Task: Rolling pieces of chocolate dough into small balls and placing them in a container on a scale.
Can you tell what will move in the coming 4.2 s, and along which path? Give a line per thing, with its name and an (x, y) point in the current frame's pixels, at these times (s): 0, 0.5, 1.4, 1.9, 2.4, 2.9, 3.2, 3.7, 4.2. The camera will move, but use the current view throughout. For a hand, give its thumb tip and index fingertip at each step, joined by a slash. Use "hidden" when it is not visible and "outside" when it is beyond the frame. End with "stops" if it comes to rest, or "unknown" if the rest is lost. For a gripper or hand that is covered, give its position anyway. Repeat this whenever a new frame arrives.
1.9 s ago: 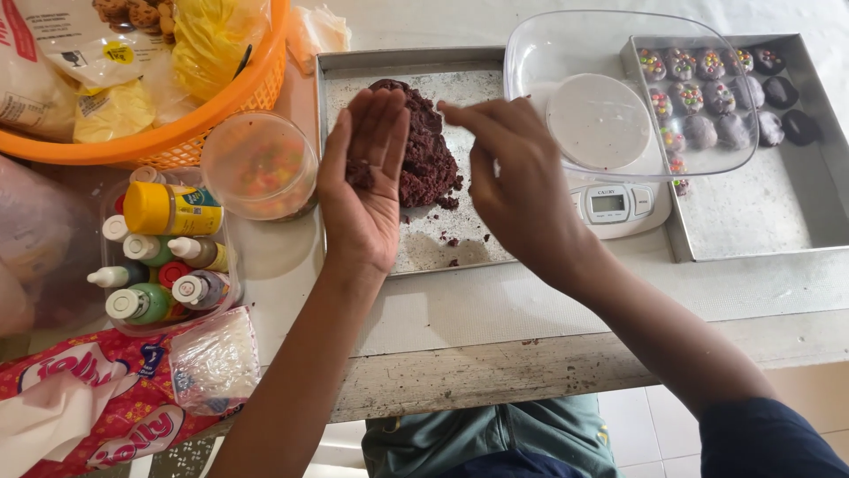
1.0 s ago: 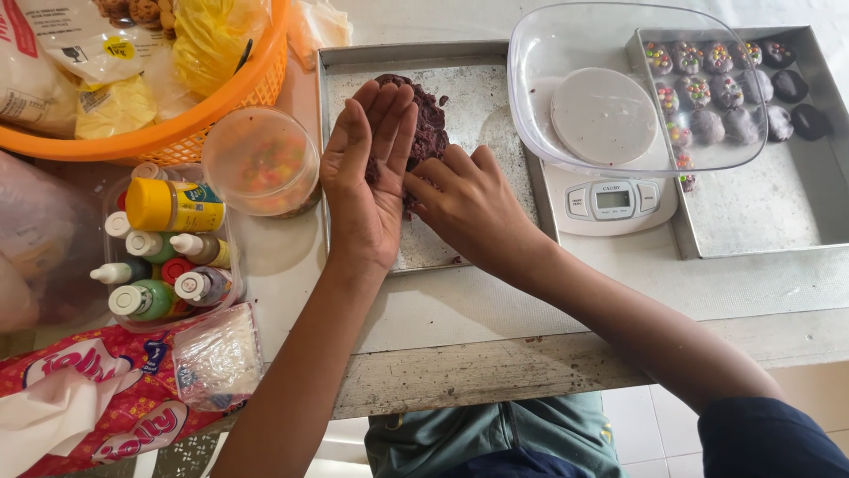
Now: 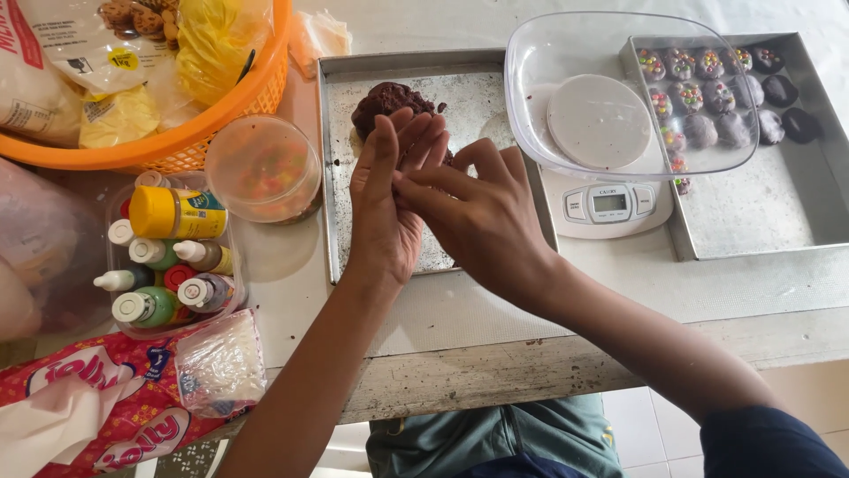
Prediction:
small chocolate dough ball: (390, 181) (398, 183) (403, 185) (401, 177) (401, 177) (409, 178) (406, 178) (399, 177) (395, 177)
left hand: (383, 126)/(409, 115) (377, 134)/(394, 124) (394, 130)/(406, 105) (392, 129)/(411, 105) (388, 127)/(410, 106) (402, 127)/(423, 106) (399, 128)/(418, 106) (388, 126)/(406, 104) (386, 125)/(404, 104)
right hand: (421, 183)/(402, 187) (574, 242)/(574, 233) (474, 241)/(470, 206) (433, 210)/(418, 179) (432, 205)/(426, 186) (435, 207)/(434, 191) (434, 209)/(437, 196) (438, 209)/(433, 203) (438, 208)/(431, 206)

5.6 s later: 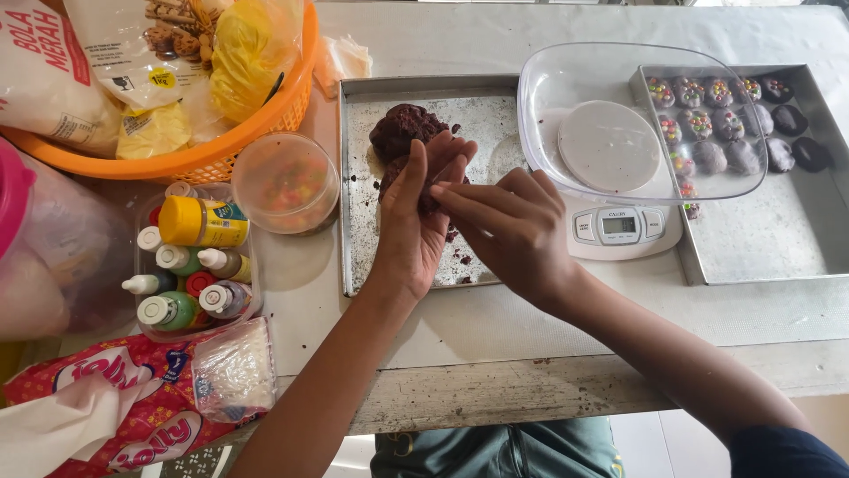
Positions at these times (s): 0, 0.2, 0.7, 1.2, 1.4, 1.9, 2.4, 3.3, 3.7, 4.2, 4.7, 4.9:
small chocolate dough ball: (428, 200) (424, 208) (422, 208) (413, 203) (404, 198) (407, 203) (403, 203) hidden hidden hidden hidden hidden
left hand: (415, 146)/(448, 136) (417, 149)/(444, 138) (418, 153)/(431, 142) (383, 148)/(422, 130) (368, 145)/(431, 124) (371, 151)/(431, 123) (375, 149)/(418, 125) (360, 156)/(422, 124) (381, 167)/(442, 129) (384, 159)/(447, 127) (354, 143)/(432, 110) (391, 168)/(456, 139)
right hand: (453, 204)/(439, 197) (445, 214)/(418, 199) (428, 242)/(434, 178) (424, 243)/(423, 171) (410, 229)/(407, 159) (409, 219)/(401, 183) (416, 205)/(397, 167) (388, 316)/(344, 157) (394, 313)/(329, 156) (369, 353)/(314, 153) (390, 384)/(310, 198) (382, 370)/(326, 175)

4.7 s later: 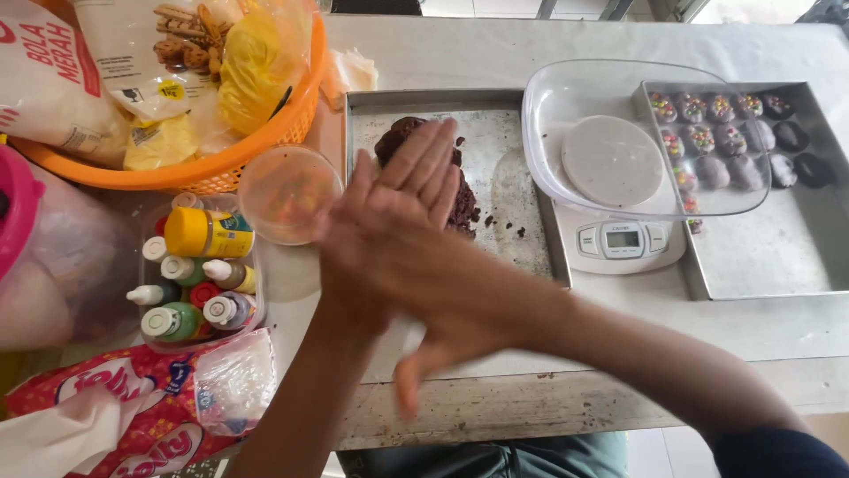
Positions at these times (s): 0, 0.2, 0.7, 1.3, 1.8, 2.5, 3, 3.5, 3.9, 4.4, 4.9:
small chocolate dough ball: hidden hidden hidden hidden (403, 248) (416, 251) (410, 255) (416, 251) (413, 236) (423, 244) hidden
left hand: (365, 155)/(441, 124) (400, 180)/(465, 152) (363, 181)/(443, 134) (407, 196)/(456, 151) (385, 188)/(427, 164) (373, 175)/(438, 154) (377, 190)/(425, 164) (376, 182)/(420, 158) (387, 180)/(433, 152) (379, 191)/(436, 168) (370, 318)/(337, 190)
right hand: (402, 400)/(322, 210) (395, 385)/(339, 188) (399, 434)/(308, 254) (375, 335)/(332, 179) (396, 241)/(383, 144) (418, 273)/(401, 224) (418, 263)/(413, 245) (411, 269)/(413, 235) (416, 260)/(402, 202) (408, 272)/(369, 158) (394, 317)/(348, 174)

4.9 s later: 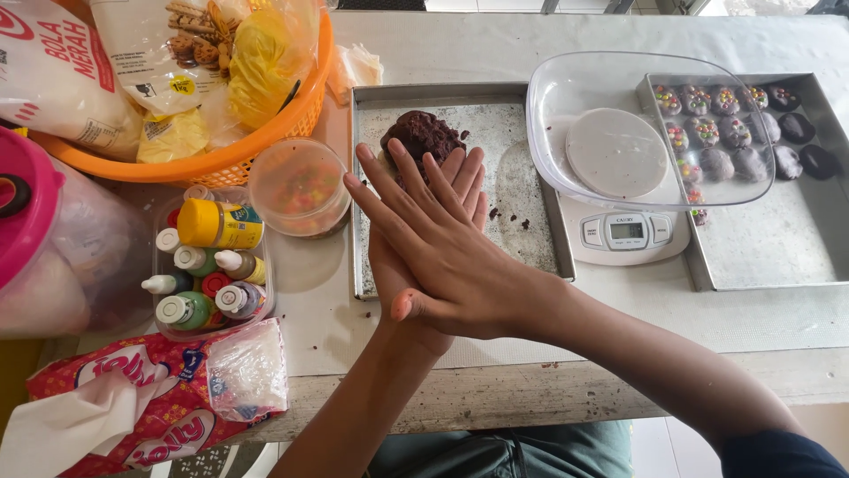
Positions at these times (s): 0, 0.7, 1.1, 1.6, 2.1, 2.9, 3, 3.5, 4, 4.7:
small chocolate dough ball: hidden hidden hidden hidden (451, 253) (627, 139) (627, 142) stops
left hand: (378, 310)/(345, 186) (392, 188)/(458, 139) (409, 264)/(426, 159) (391, 181)/(452, 155) (387, 173)/(463, 144) (391, 175)/(426, 149) (381, 185)/(413, 156) (351, 186)/(390, 163) (349, 191)/(390, 175) (357, 191)/(401, 183)
right hand: (402, 309)/(356, 170) (431, 285)/(378, 163) (437, 287)/(384, 173) (420, 244)/(402, 180) (448, 277)/(435, 238) (620, 157)/(620, 104) (619, 162)/(618, 114) (616, 110)/(626, 85) (650, 76)/(625, 83) (632, 134)/(632, 92)

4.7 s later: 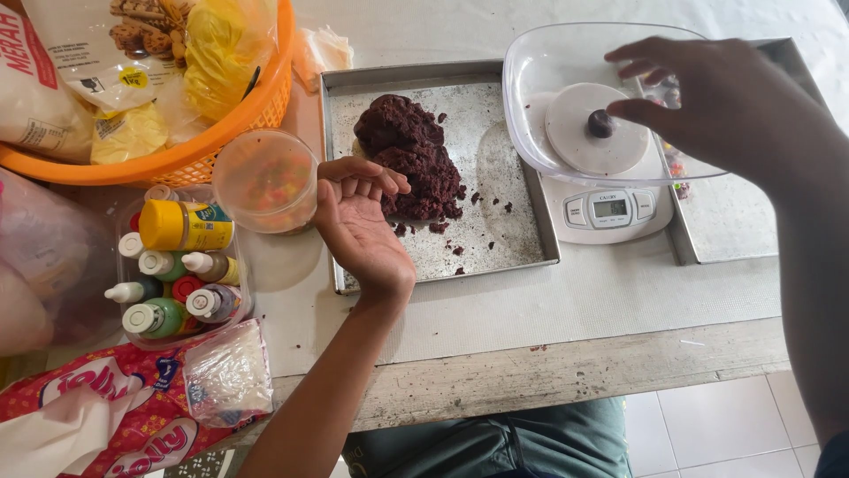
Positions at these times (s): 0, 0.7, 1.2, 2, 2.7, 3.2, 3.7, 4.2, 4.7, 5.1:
small chocolate dough ball: (600, 123) (615, 87) (403, 197) (348, 192) (358, 198) (358, 198) (356, 200) (359, 198) (372, 197) (391, 199)
left hand: (326, 189)/(373, 177) (325, 185)/(370, 168) (387, 150)/(424, 124) (317, 156)/(364, 135) (330, 161)/(374, 148) (332, 160)/(375, 151) (329, 161)/(374, 153) (330, 162)/(380, 151) (339, 165)/(392, 150) (362, 166)/(409, 152)
right hand: (611, 113)/(610, 69) (604, 112)/(611, 86) (419, 216)/(392, 177) (435, 227)/(421, 204) (434, 231)/(434, 231) (431, 229)/(429, 223) (429, 233)/(428, 224) (438, 243)/(428, 235) (434, 232)/(431, 216) (418, 211)/(404, 199)

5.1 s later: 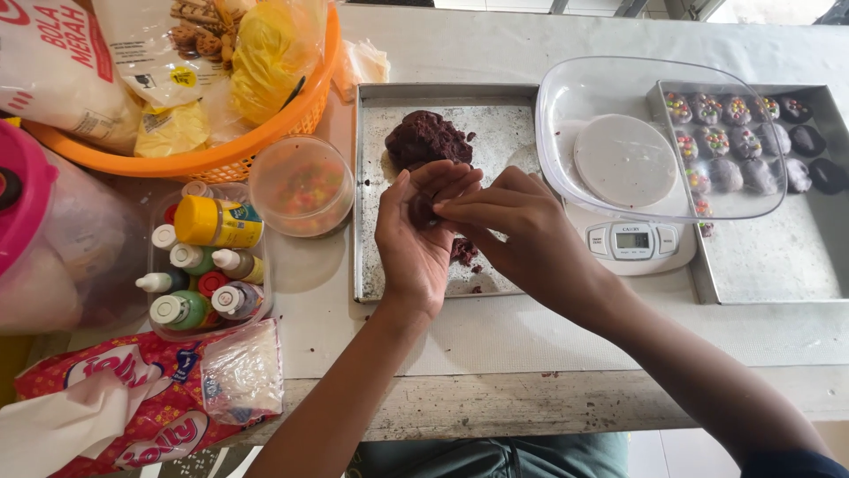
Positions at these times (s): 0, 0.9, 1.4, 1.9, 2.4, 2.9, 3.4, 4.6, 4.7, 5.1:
small chocolate dough ball: (424, 210) (424, 213) (432, 206) (429, 213) (425, 220) (426, 222) (428, 223) (433, 232) stops
left hand: (399, 175)/(445, 166) (415, 175)/(459, 162) (405, 168)/(470, 155) (387, 162)/(450, 139) (371, 167)/(440, 136) (366, 171)/(462, 147) (375, 161)/(465, 136) (390, 164)/(458, 143) stops
right hand: (450, 225)/(439, 211) (425, 229)/(418, 205) (431, 224)/(422, 184) (442, 236)/(412, 199) (426, 248)/(419, 194) (440, 250)/(405, 221) (438, 245)/(425, 210) (442, 222)/(437, 212) (444, 218)/(439, 215) (448, 216)/(427, 189)

